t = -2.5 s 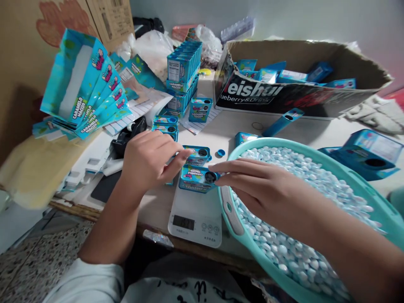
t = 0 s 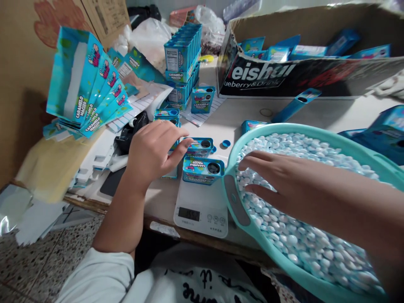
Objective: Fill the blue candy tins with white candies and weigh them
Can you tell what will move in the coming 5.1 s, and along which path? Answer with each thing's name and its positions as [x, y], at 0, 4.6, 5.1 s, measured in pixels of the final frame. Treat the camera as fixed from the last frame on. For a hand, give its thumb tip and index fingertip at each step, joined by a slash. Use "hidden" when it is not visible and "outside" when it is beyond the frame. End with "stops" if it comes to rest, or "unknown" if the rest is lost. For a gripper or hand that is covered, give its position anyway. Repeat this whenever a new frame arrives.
right hand: [244, 180]/[240, 175] [248, 193]/[244, 180] [242, 194]/[240, 176]

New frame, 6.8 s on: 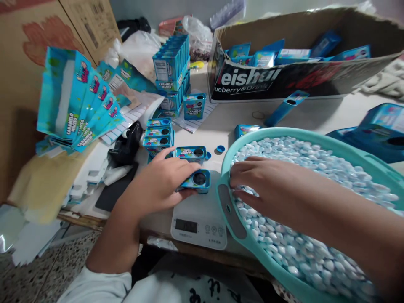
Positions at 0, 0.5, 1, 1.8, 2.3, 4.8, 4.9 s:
blue candy tin: [193, 181] [160, 157] [159, 157] stops
blue candy tin: [191, 155] [191, 155] [191, 155] [197, 184] [201, 189] [197, 182] [201, 177]
left hand: [193, 185]/[201, 171] [153, 162]/[166, 149] [183, 159]/[181, 140] [196, 187]/[203, 172] [157, 198]/[184, 150] [194, 189]/[198, 171] [198, 185]/[200, 170]

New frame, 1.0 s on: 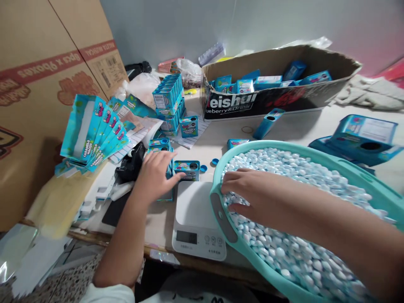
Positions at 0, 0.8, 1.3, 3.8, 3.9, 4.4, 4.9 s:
blue candy tin: [187, 170] [192, 193] [190, 194] [193, 192] [195, 187] [224, 154] [209, 166]
left hand: [180, 172]/[177, 155] [191, 196]/[196, 182] [154, 198]/[178, 163] [190, 199]/[193, 182] [193, 194]/[194, 180] [232, 161]/[249, 162] [216, 177]/[209, 158]

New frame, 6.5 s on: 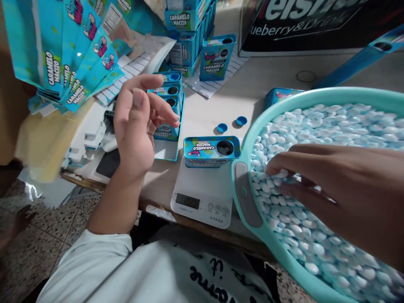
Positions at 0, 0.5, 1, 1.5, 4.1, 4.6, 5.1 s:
white candy: hidden hidden [268, 137] [245, 138] hidden hidden hidden
left hand: [143, 85]/[160, 83] [142, 83]/[163, 87] [163, 98]/[179, 102] [180, 109]/[187, 107] [214, 99]/[223, 102] [231, 151]/[239, 157] [226, 154]/[240, 161]

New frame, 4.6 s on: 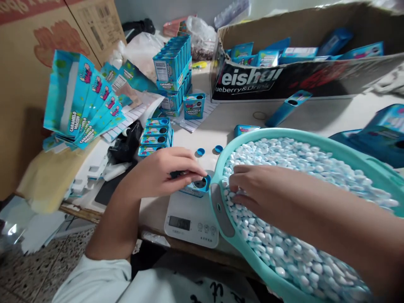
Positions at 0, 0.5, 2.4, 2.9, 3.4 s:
left hand: [201, 176]/[207, 180] [199, 179]/[208, 183] [196, 154]/[197, 152] [196, 157]/[199, 156] [181, 186]/[202, 175]

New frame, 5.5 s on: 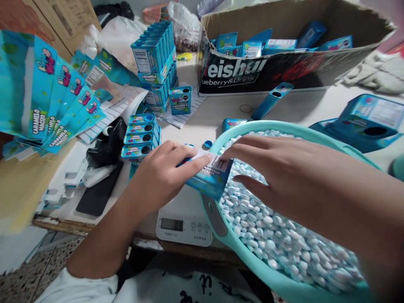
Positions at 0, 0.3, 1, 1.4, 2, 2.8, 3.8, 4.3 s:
blue candy tin: [207, 173] [202, 167] [186, 174] [182, 176] [180, 174] [177, 176] [164, 173] [138, 168]
left hand: [188, 163]/[209, 158] [183, 161]/[205, 154] [181, 179]/[189, 166] [179, 183]/[179, 167] [181, 185]/[194, 161] [181, 157]/[182, 154] [158, 179]/[181, 159] [137, 170]/[151, 156]
right hand: [244, 167]/[227, 164] [244, 166]/[219, 160] [218, 176]/[191, 163] [211, 178]/[196, 170] [213, 181]/[200, 169] [224, 183]/[221, 183] [228, 184]/[221, 184] [231, 188]/[222, 180]

